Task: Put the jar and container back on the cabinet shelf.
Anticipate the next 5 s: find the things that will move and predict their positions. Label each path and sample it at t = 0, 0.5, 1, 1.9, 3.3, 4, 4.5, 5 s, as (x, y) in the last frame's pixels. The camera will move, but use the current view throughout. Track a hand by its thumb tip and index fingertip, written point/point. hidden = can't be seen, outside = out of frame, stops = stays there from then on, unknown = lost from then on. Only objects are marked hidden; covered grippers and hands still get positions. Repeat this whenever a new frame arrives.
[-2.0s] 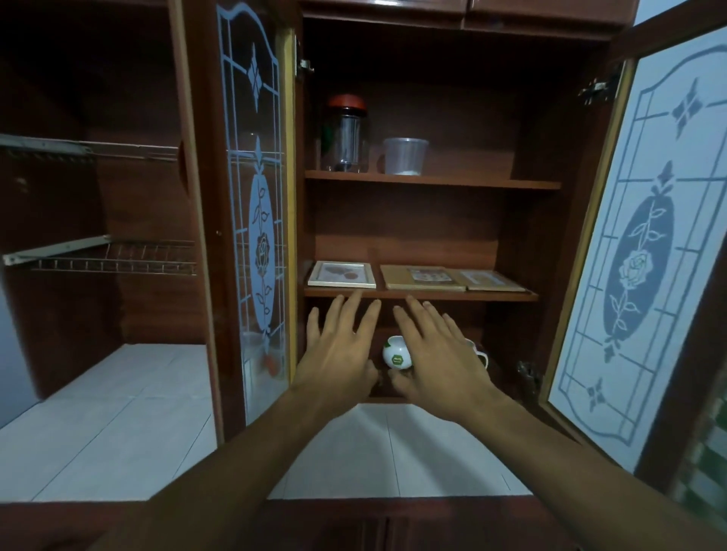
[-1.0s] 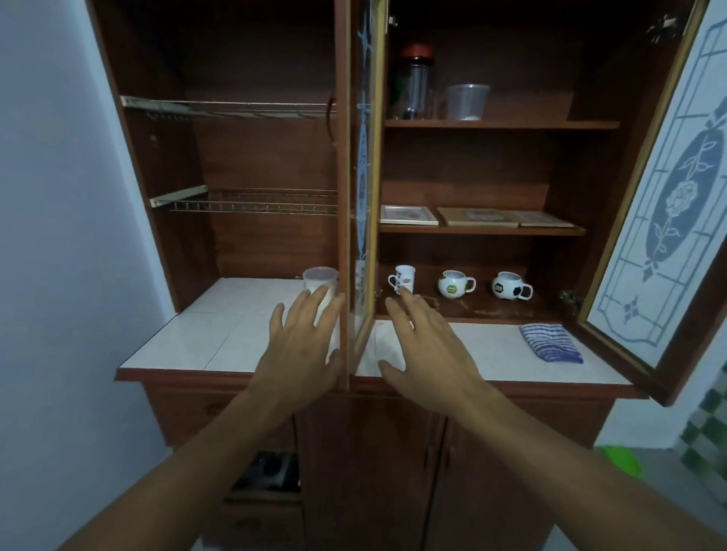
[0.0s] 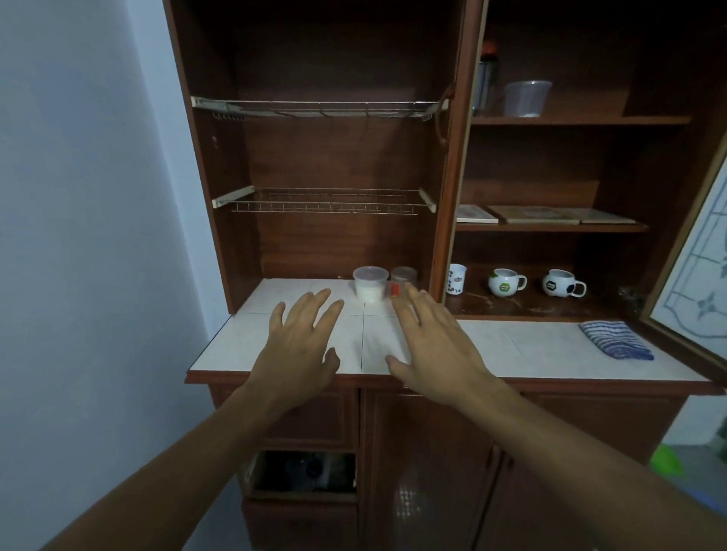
left hand: (330, 365)/(335, 313) (322, 327)/(325, 291) (313, 295)/(319, 260) (330, 281)/(336, 257) (367, 275)/(368, 264) (371, 286)/(372, 273) stops
right hand: (381, 352)/(392, 288) (351, 331)/(367, 275) (336, 300)/(356, 255) (353, 281)/(369, 249) (379, 276)/(401, 267) (384, 286)/(406, 270) (391, 288)/(410, 275) (388, 284)/(415, 278)

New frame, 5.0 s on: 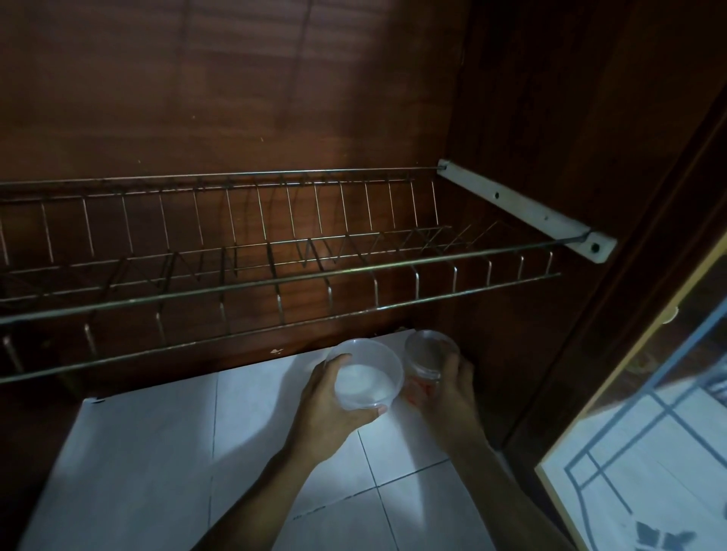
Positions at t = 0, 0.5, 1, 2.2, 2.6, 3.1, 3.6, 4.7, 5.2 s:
clear plastic tub of white powder: (366, 376) (362, 382) (339, 412) outside hidden hidden hidden hidden hidden
small clear jar with red label: (428, 364) (434, 361) (444, 383) outside outside hidden hidden hidden hidden
left hand: (385, 410)/(356, 356) (386, 421)/(349, 360) (363, 470)/(322, 374) unknown
right hand: (403, 380)/(446, 350) (407, 382)/(449, 349) (421, 409)/(458, 356) outside unknown

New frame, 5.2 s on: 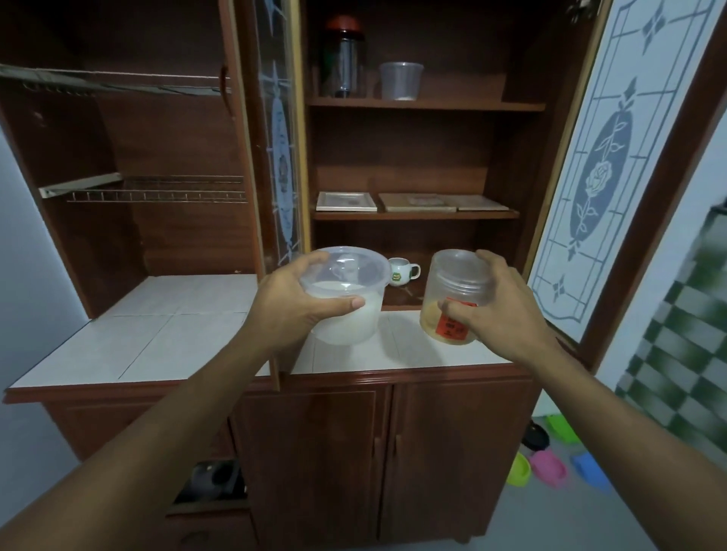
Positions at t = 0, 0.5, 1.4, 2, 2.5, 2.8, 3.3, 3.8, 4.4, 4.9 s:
clear plastic tub of white powder: (345, 294) (435, 267) (453, 200) (446, 165) (464, 82) (469, 51) (462, 62) (464, 70) (459, 81) (459, 85)
small clear jar with red label: (456, 296) (521, 263) (515, 205) (500, 166) (517, 86) (514, 58) (508, 59) (506, 63) (502, 76) (500, 84)
left hand: (362, 298)/(332, 253) (454, 267)/(409, 230) (470, 195)/(434, 174) (458, 161)/(436, 146) (475, 68)/(458, 67) (488, 32)/(461, 32) (480, 46)/(458, 48) (484, 54)/(451, 50) (478, 64)/(447, 67) (483, 68)/(448, 75)
right hand: (441, 304)/(476, 247) (505, 272)/(530, 219) (505, 206)/(525, 173) (492, 166)/(510, 138) (509, 80)/(524, 61) (503, 49)/(516, 37) (494, 53)/(511, 48) (491, 59)/(508, 58) (487, 70)/(509, 64) (487, 78)/(513, 64)

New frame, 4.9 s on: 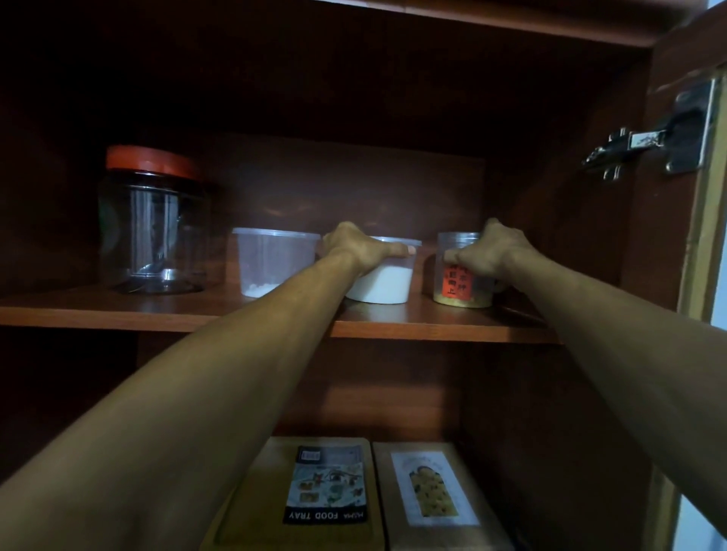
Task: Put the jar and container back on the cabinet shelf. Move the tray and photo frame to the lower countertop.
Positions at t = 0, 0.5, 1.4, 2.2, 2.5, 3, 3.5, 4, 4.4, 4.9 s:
left hand: (426, 245)/(371, 245) (436, 251)/(370, 245) (392, 268)/(351, 234) (331, 397)/(322, 304) (322, 455)/(317, 349) (327, 540)/(324, 444) (314, 542)/(311, 466) (292, 513)/(272, 526) (280, 539)/(268, 535) outside
right hand: (439, 256)/(484, 234) (442, 259)/(496, 223) (408, 264)/(459, 211) (330, 406)/(360, 301) (332, 479)/(358, 361) outside/(373, 444) outside/(409, 466) (417, 519)/(449, 482) (422, 531)/(452, 513) outside/(468, 521)

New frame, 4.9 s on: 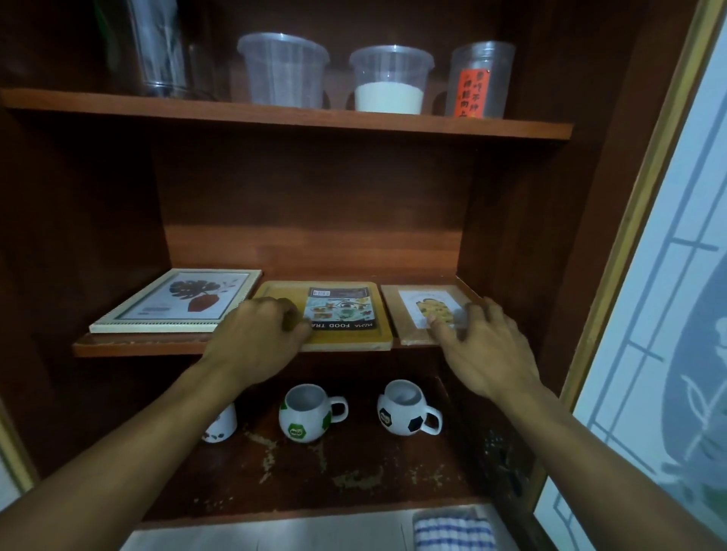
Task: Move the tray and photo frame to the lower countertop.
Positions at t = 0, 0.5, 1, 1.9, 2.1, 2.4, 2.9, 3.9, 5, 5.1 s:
yellow wooden food tray: (320, 314) (320, 314) (319, 319) (314, 313) (317, 312) (317, 309) (311, 308) (257, 344) hidden hidden
tan photo frame with yellow picture: (436, 312) (436, 312) (439, 317) (437, 318) (437, 319) (437, 319) (437, 319) (447, 318) outside outside
left hand: (305, 318)/(299, 323) (272, 317)/(253, 311) (274, 324)/(238, 316) (280, 314)/(256, 327) (284, 319)/(272, 322) (284, 303)/(261, 296) (259, 303)/(249, 290) (182, 334)/(197, 326) outside outside
right hand: (434, 315)/(464, 306) (440, 316)/(479, 319) (441, 321)/(485, 322) (462, 321)/(469, 324) (465, 323)/(470, 320) (467, 323)/(468, 319) (473, 322)/(468, 317) (499, 324)/(482, 321) outside outside

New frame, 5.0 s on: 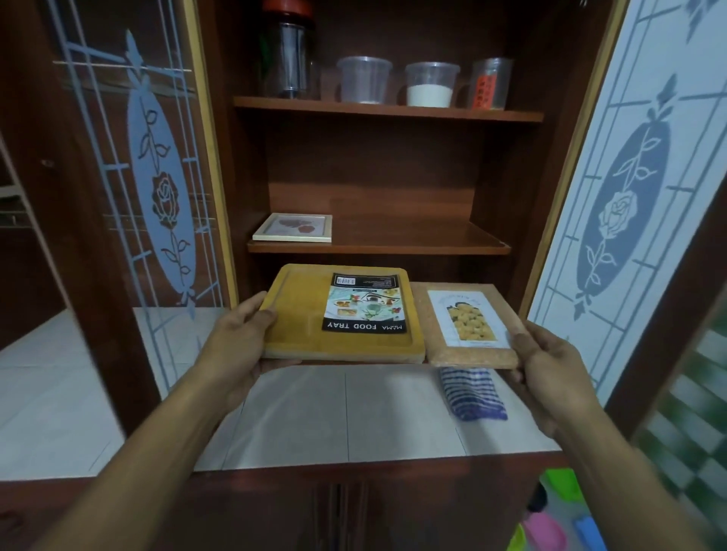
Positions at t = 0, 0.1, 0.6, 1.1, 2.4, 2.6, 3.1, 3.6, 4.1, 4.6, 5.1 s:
yellow wooden food tray: (341, 312) (342, 321) (339, 396) (289, 467) outside outside outside outside outside outside outside
tan photo frame with yellow picture: (469, 323) (473, 333) (495, 409) (480, 474) outside outside outside outside outside outside (61, 366)
left hand: (274, 304)/(281, 290) (272, 317)/(282, 300) (253, 398)/(257, 367) (177, 479)/(190, 434) outside outside outside outside outside outside outside
right hand: (512, 326)/(503, 319) (518, 339)/(511, 333) (549, 420)/(538, 402) (552, 495)/(549, 454) outside outside outside outside outside outside/(49, 406) (66, 375)/(105, 357)

